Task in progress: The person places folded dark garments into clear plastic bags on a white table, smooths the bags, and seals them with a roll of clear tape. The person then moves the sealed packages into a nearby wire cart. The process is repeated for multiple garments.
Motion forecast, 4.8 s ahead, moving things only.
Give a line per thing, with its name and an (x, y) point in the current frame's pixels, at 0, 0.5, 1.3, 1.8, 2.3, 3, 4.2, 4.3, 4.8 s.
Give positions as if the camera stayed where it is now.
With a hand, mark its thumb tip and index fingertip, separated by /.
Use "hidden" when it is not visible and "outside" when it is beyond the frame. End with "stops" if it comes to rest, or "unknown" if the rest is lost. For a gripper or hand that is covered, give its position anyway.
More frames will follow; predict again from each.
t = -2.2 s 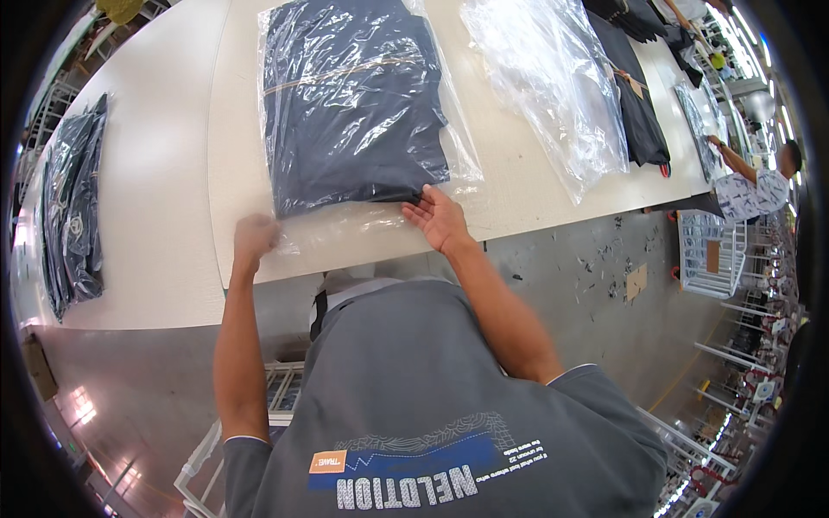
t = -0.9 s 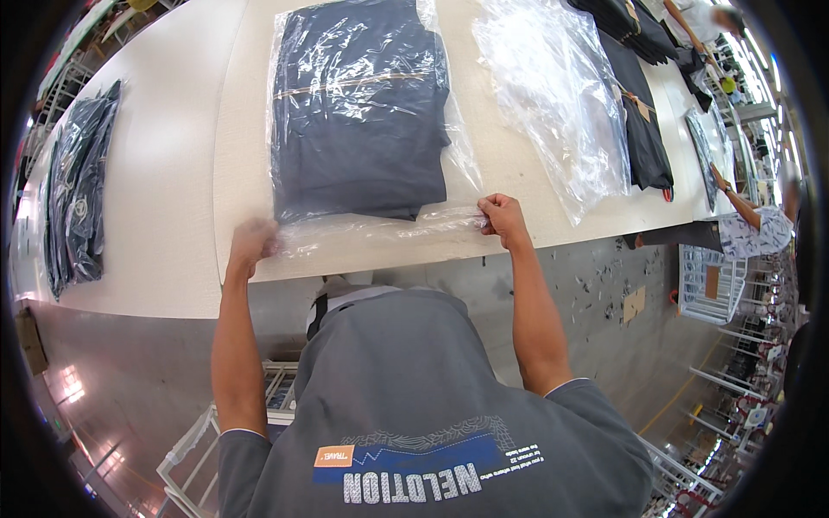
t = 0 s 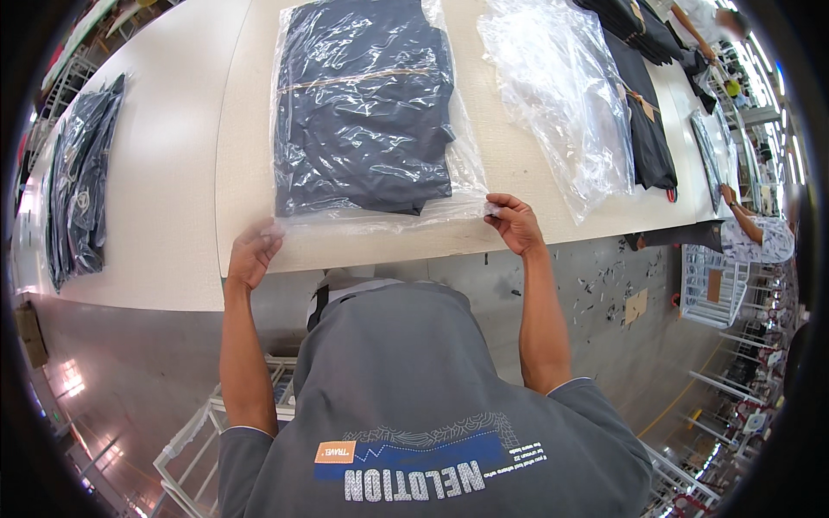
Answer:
dark garment bundle packed in clear plastic: (367, 104) (367, 103) (365, 99) (368, 100) (370, 98) (366, 97) (388, 208) (407, 250) outside
left hand: (267, 232)/(271, 221) (263, 212)/(265, 207) (271, 209)/(273, 213) (272, 210)/(271, 217) (261, 196)/(256, 203) (251, 189)/(264, 190) (333, 67)/(323, 60) (336, 70)/(328, 63) (343, 92)/(330, 75)
right hand: (494, 205)/(490, 198) (494, 194)/(490, 196) (486, 182)/(485, 187) (473, 185)/(481, 189) (487, 177)/(490, 179) (496, 165)/(481, 168) (443, 287)/(451, 291) (464, 323)/(470, 321) unknown

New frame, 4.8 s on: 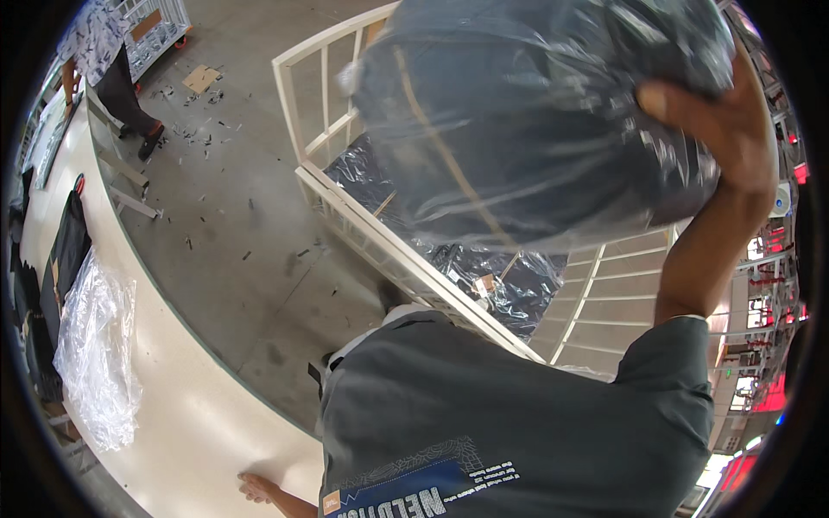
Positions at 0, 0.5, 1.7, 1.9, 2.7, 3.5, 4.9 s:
dark garment bundle packed in clear plastic: (531, 123) (489, 94) (407, 201) (407, 201) (410, 189) (392, 182) hidden
left hand: (238, 475)/(241, 488) (284, 472)/(284, 487) (247, 447)/(259, 475) (249, 431)/(252, 458) (297, 69)/(287, 41) (288, 72)/(280, 59) (171, 341)/(158, 341)
right hand: (648, 83)/(634, 12) (505, 38)/(501, 31) (447, 269)/(447, 272) (415, 247)/(416, 248) (359, 177)/(356, 173) (317, 187)/(318, 190) (232, 192)/(241, 193)

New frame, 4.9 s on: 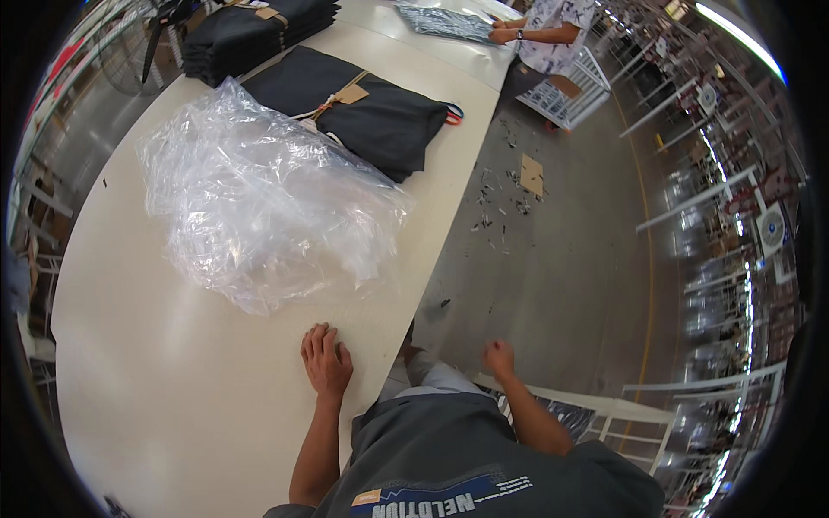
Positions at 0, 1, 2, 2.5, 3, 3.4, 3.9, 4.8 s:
folded dark garment bundle with brown tag: (347, 109) (342, 122) (352, 115) (354, 117) (359, 97) (429, 138) (531, 201) (388, 394)
left hand: (343, 347)/(337, 331) (353, 338)/(334, 337) (347, 338)/(332, 337) (347, 338)/(331, 337) (361, 281)/(346, 274) (388, 177)/(396, 172) (434, 199)/(444, 194) (284, 362)/(293, 348)
right hand: (489, 343)/(489, 350) (401, 127)/(402, 139) (430, 152)/(424, 158) (414, 132)/(405, 145) (414, 76)/(404, 81) (504, 101)/(489, 104) (645, 245)/(637, 231) (540, 416)/(526, 372)

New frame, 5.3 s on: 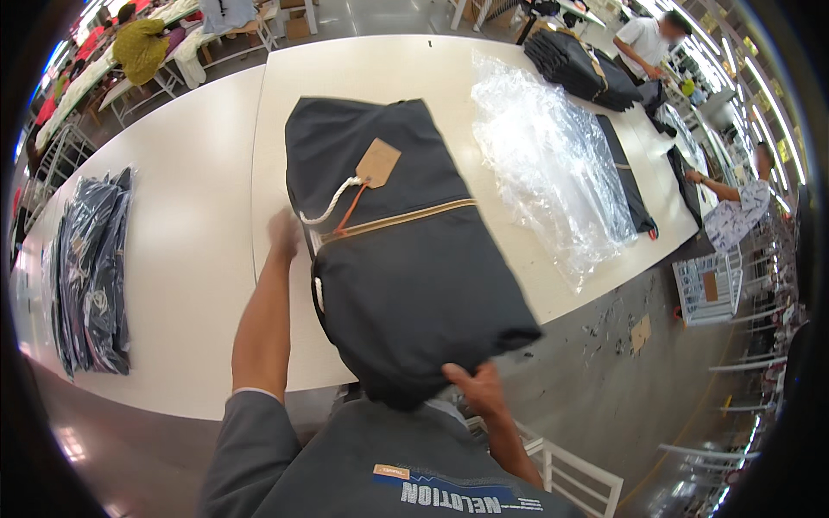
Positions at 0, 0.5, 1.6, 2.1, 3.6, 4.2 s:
folded dark garment bundle with brown tag: (395, 240) (370, 239) stops
clear plastic bag: (570, 168) (570, 168) (554, 178) (715, 213) (366, 191) (349, 188)
left hand: (282, 209)/(289, 211) (318, 286)/(301, 277) (285, 304)/(257, 301) (531, 202)/(510, 134) (349, 283)/(333, 250) (341, 225)/(341, 218)
right hand: (445, 373)/(447, 359) (453, 299)/(469, 297) (592, 224)/(591, 231) unknown

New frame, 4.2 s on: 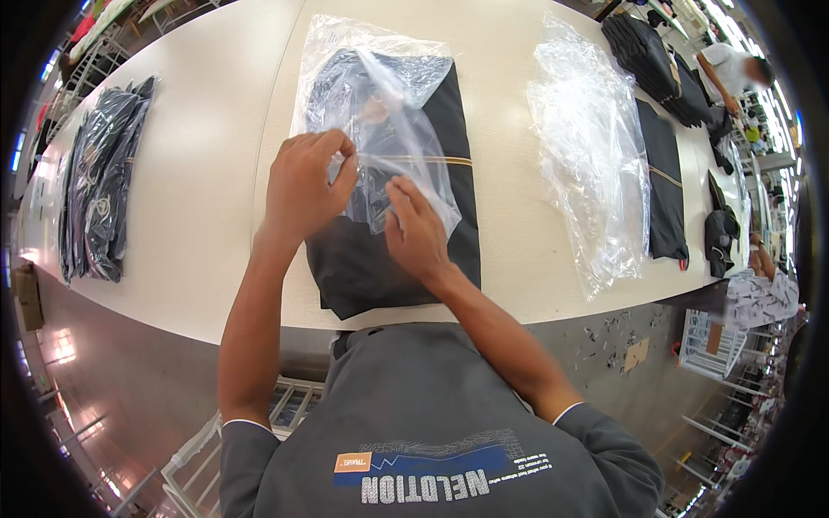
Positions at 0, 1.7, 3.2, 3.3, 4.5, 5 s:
folded dark garment bundle with brown tag: (392, 181) (392, 181) (392, 181) (392, 181) (394, 182) (411, 179)
clear plastic bag: (380, 123) hidden (388, 28) (392, 30) (401, 122) (415, 157)
left hand: (346, 161)/(347, 154) outside (340, 46)/(329, 36) (341, 46)/(330, 38) (342, 197)/(334, 189) (338, 206)/(328, 211)
right hand: (390, 214)/(391, 190) outside (437, 44)/(451, 31) (435, 47)/(447, 33) (438, 220)/(456, 194) (423, 276)/(447, 240)

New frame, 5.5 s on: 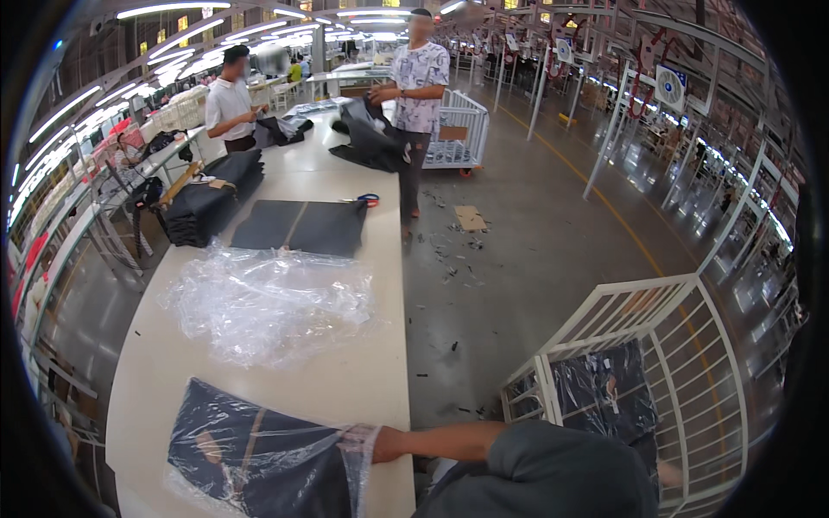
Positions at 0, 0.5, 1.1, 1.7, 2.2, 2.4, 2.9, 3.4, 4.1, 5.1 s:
folded dark garment bundle with brown tag: (266, 460) (238, 437) (236, 442) (258, 452) (275, 459) (275, 455) (294, 438) (210, 444) (258, 498) (258, 498)
clear plastic bag: (268, 460) (241, 440) (238, 449) (265, 463) (279, 469) (282, 466) (294, 444) (210, 457) (263, 471) (268, 484)
left hand: outside outside outside outside outside (290, 481)/(277, 475) (248, 402)/(251, 397) (100, 446)/(92, 435) outside (377, 515)/(357, 511)
right hand: (362, 461)/(338, 443) (320, 441)/(303, 429) (350, 401)/(353, 388) (348, 398)/(353, 395) (359, 407)/(366, 405) (371, 412)/(378, 411) (395, 391)/(401, 386) outside (335, 412)/(331, 397) (362, 492)/(351, 496)

